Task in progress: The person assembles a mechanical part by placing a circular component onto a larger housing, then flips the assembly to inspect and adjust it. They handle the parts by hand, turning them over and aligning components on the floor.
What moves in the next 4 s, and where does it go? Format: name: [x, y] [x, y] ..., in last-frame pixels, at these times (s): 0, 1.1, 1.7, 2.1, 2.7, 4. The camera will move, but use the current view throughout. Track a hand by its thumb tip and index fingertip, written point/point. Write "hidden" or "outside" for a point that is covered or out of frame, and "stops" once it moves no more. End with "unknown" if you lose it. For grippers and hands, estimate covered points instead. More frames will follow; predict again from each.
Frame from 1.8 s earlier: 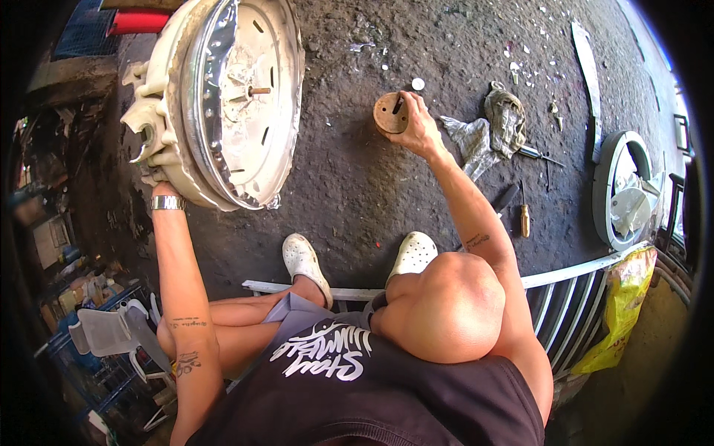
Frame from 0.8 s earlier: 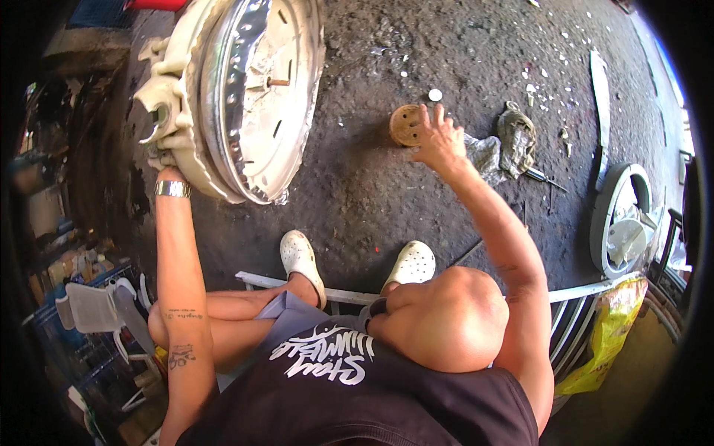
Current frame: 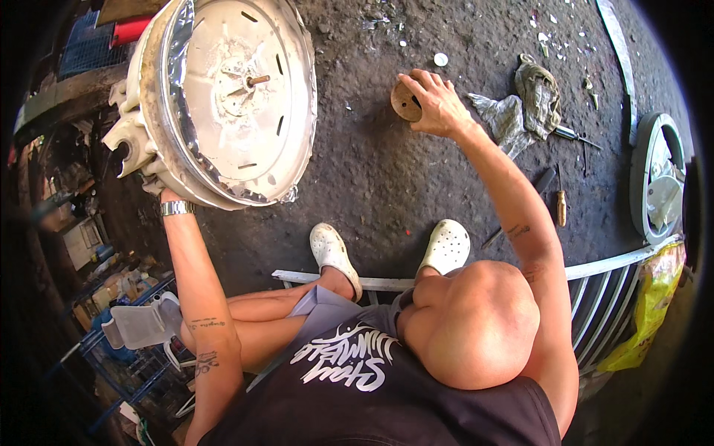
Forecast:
washing machine tub base with motor: hidden hidden hidden hidden [281, 101] [233, 104]
right hand: [418, 122]/[402, 75] [408, 123]/[435, 78] [413, 121]/[435, 76] [418, 118]/[437, 73] outside [228, 59]/[241, 58]

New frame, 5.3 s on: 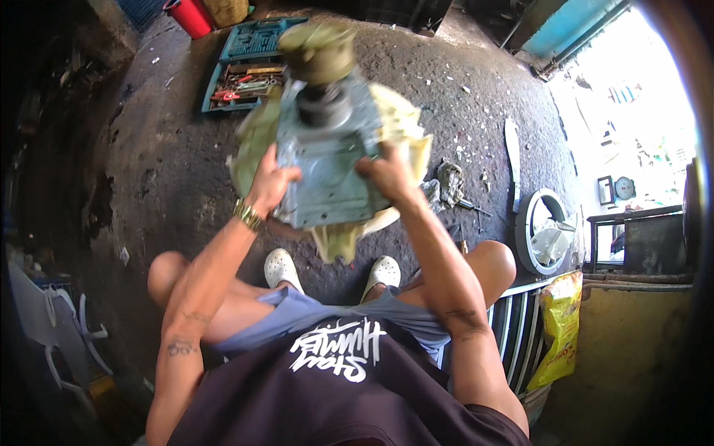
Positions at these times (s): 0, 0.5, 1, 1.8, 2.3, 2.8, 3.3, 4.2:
washing machine tub base with motor: [329, 151] [500, 89] [398, 150] [391, 158] [433, 107] [427, 109] [377, 179] [499, 92]
left hand: [296, 172]/[294, 149] [434, 0]/outside [376, 186]/[366, 161] [372, 175]/[361, 157] [404, 129]/[396, 100] [401, 126]/[383, 109] [368, 191]/[351, 178] [447, 20]/[432, 12]
right hand: [357, 163]/[367, 144] [580, 84]/[573, 85] [409, 183]/[423, 181] [397, 188]/[416, 197] [466, 155]/[463, 156] [475, 149]/[481, 138] [410, 196]/[410, 206] [562, 104]/[571, 93]

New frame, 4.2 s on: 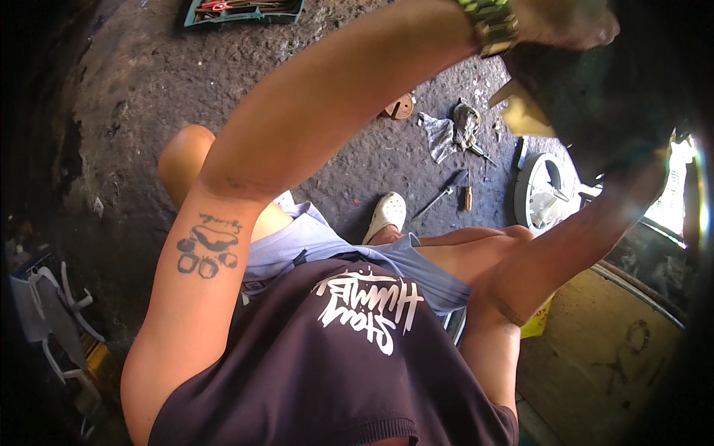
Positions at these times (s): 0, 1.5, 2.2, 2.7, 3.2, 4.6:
washing machine tub base with motor: [597, 89] [397, 106] [437, 65] [451, 28] [431, 13] [368, 13]
rusty slotted round metal weight: [399, 106] hidden hidden [421, 54] [443, 15] [396, 18]
left hand: [596, 9]/outside [361, 118]/[340, 119] [442, 37]/[422, 31] outside outside [291, 30]/[302, 31]
right hand: [640, 130]/[641, 117] [415, 125]/[420, 134] [470, 62]/[475, 69] [493, 25]/[487, 24] unknown

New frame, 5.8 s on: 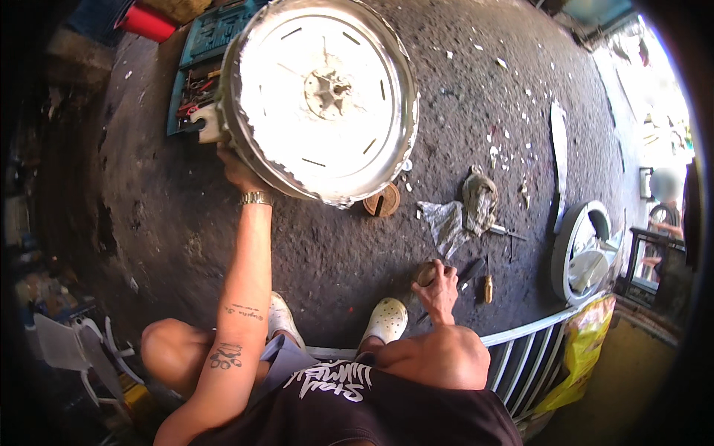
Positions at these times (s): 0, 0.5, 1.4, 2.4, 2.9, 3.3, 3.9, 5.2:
washing machine tub base with motor: [316, 98] [314, 102] [324, 74] [334, 80] [339, 73] [315, 71] [353, 82] [384, 114]
rusty slotted round metal weight: [427, 275] [421, 276] [400, 270] hidden hidden hidden hidden hidden
rusty slotted round metal weight: [382, 201] [382, 201] [377, 213] [407, 271] [409, 267] [408, 268] [411, 265] [411, 276]
left hand: [220, 145]/[226, 135] [217, 145]/[223, 133] [216, 83]/[236, 96] [240, 92]/[266, 91] [245, 76]/[269, 60] [213, 94]/[233, 85] [271, 121]/[271, 111] [369, 189]/[388, 191]
right hand: [417, 285]/[438, 260] [410, 288]/[429, 262] [370, 223]/[373, 188] [401, 271]/[416, 252] [389, 269]/[411, 252] [388, 270]/[410, 253] [387, 272]/[410, 254] [446, 234]/[474, 217]

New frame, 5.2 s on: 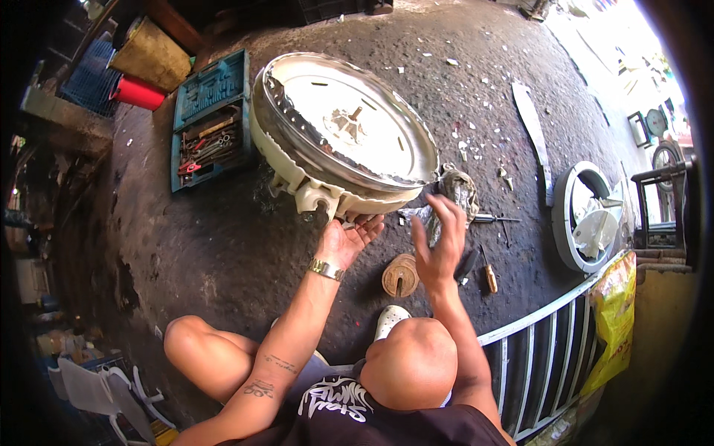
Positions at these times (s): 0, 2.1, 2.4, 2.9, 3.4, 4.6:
washing machine tub base with motor: [340, 136] [347, 130] [349, 138] [353, 146] [354, 148] [360, 138]
left hand: [342, 204]/[360, 202] [285, 182]/[306, 166] [294, 191]/[315, 179] [303, 203]/[324, 192] [307, 207]/[327, 194] [324, 193]/[354, 195]
right hand: [411, 225]/[431, 201] [323, 164]/[342, 157] [338, 173]/[356, 168] [404, 208]/[423, 183] [404, 269]/[407, 262] [388, 224]/[393, 223]

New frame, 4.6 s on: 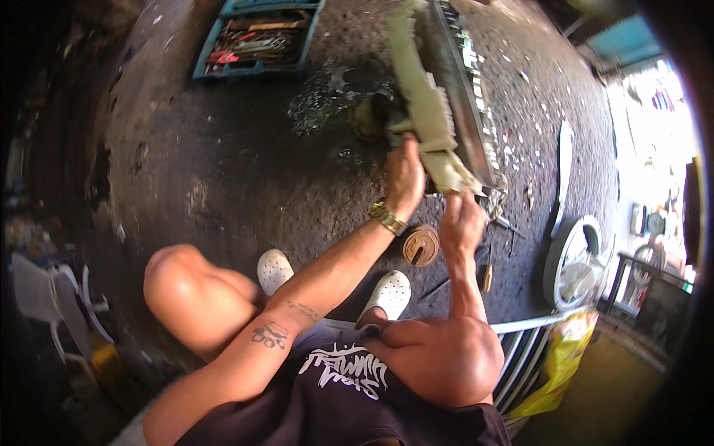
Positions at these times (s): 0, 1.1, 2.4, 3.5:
washing machine tub base with motor: [437, 100] [469, 121] [484, 111] [443, 100]
left hand: [408, 136]/[426, 151] [408, 198]/[403, 196] [372, 88]/[358, 102] [345, 71]/[361, 79]
right hand: [454, 193]/[453, 193] [474, 242]/[471, 242] [523, 205]/[517, 199] [547, 226]/[545, 226]

